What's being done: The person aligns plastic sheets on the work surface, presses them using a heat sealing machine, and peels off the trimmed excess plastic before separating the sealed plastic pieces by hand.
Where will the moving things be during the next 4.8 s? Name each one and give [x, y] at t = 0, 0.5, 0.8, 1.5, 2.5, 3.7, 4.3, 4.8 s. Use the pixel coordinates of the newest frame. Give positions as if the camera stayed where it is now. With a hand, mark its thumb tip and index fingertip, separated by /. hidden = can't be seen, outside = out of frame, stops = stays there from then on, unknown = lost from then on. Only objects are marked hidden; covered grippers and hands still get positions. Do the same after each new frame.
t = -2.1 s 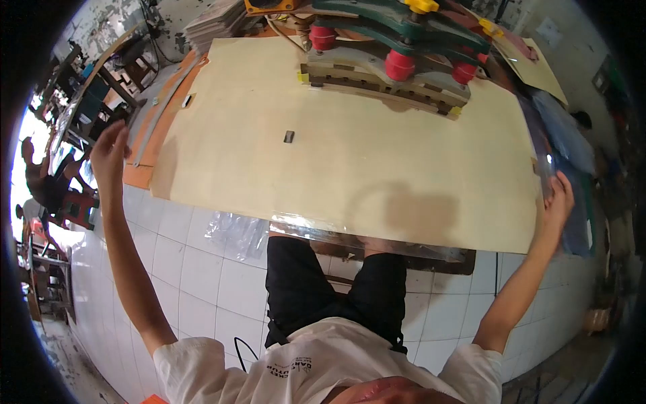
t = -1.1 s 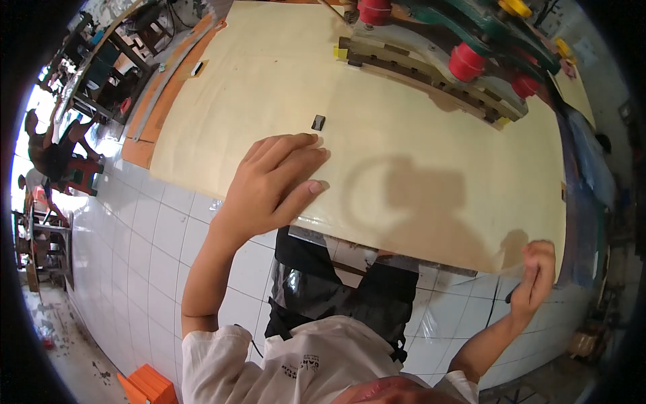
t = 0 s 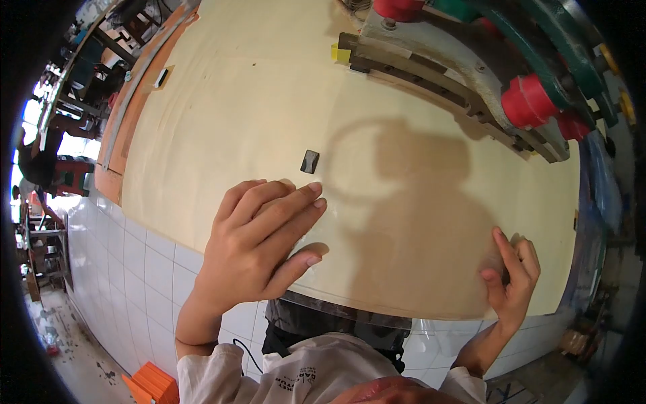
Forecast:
large clear plastic sheet: [371, 268] [417, 247] [423, 251] [424, 254] [422, 261] outside [374, 387] [391, 373]
left hand: [320, 254]/[317, 208] [327, 255]/[322, 214] [323, 252]/[318, 209] [322, 253]/[323, 214] [307, 250]/[312, 218] outside [318, 356]/[320, 351] [230, 355]/[226, 350]

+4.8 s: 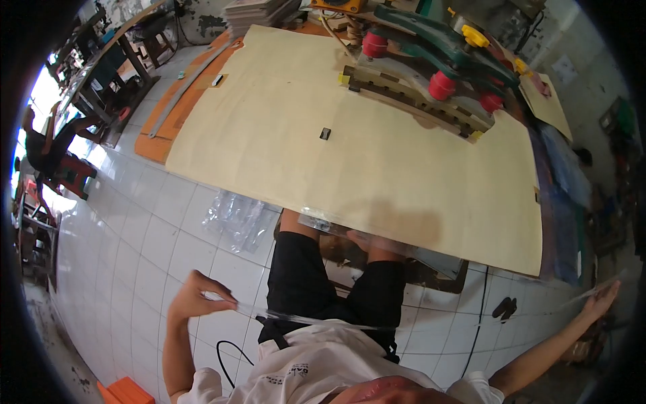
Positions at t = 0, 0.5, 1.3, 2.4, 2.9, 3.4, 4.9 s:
large clear plastic sheet: [389, 318] [364, 201] [385, 180] [385, 175] [372, 170] [361, 175] [394, 167]
left hand: [235, 306]/[231, 300] [196, 86]/[200, 86] [218, 79]/[215, 86] [217, 73]/[215, 83] [217, 74]/[216, 84] [215, 77]/[214, 83] [209, 73]/[201, 75]
right hand: [618, 284]/[616, 283] [571, 221]/[568, 220] [551, 201]/[551, 204] [540, 196]/[539, 200] [541, 197]/[539, 201] [543, 201]/[542, 204] [534, 189]/[534, 192]

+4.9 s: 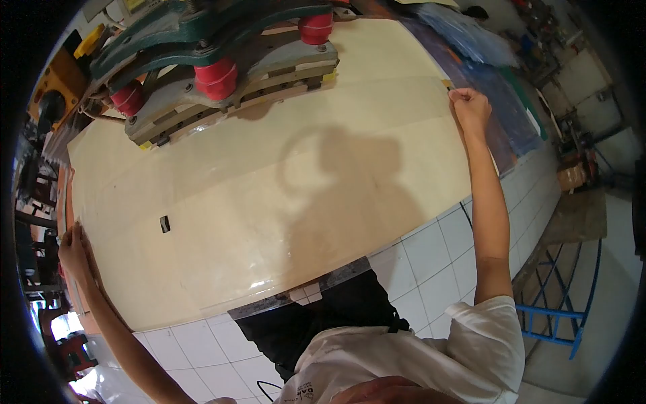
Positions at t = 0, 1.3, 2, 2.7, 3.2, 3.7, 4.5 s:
large clear plastic sheet: [273, 194] [240, 218] [233, 217] [250, 216] [250, 199] [239, 215] [240, 216]
left hand: [75, 225]/[73, 228] [80, 224]/[77, 228] [71, 230]/[73, 236] [279, 286]/[253, 241] unknown
right hand: [453, 93]/[455, 95] [456, 93]/[459, 91] [459, 89]/[464, 91] [367, 92]/[365, 65] [349, 102]/[349, 73] stops

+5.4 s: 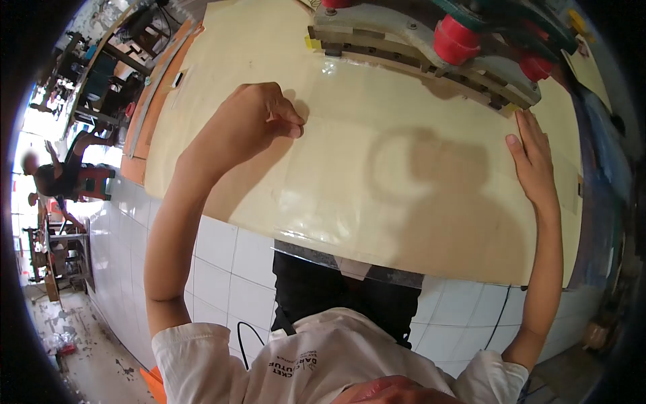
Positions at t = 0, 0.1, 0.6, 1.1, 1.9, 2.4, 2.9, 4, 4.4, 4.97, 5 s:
large clear plastic sheet: [368, 162] [368, 163] [364, 163] [355, 152] [391, 150] [401, 154] [432, 170] [355, 153] [359, 155] [381, 157] [385, 153]
left hand: [294, 129]/[296, 123] [293, 130]/[294, 124] [290, 147]/[277, 98] [305, 167]/[293, 92] [311, 163]/[304, 93] [310, 162]/[300, 92] [311, 153]/[306, 93] [231, 58]/[206, 55] [238, 57]/[206, 56] [237, 56]/[211, 54] [238, 55]/[212, 52]

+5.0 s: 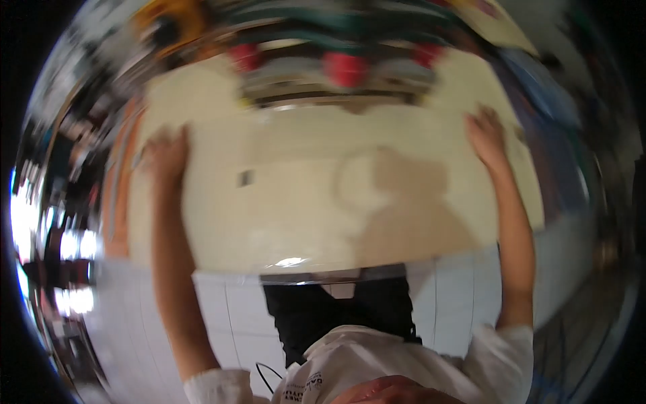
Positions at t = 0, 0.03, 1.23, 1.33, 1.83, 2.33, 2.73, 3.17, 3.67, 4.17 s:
right hand: [465, 118]/[480, 105] [466, 116]/[479, 105] [479, 111]/[496, 105] [478, 111]/[496, 106] unknown

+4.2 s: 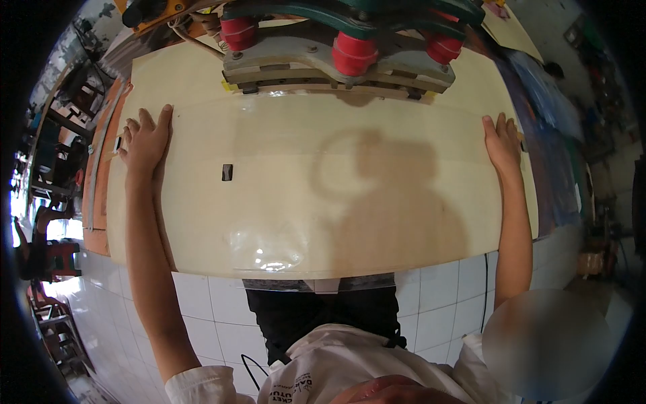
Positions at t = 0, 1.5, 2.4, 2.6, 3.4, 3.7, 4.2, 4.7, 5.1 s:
large clear plastic sheet: hidden [319, 182] [324, 183] [326, 184] [333, 182] [332, 183] [332, 185] [335, 188] [337, 188]

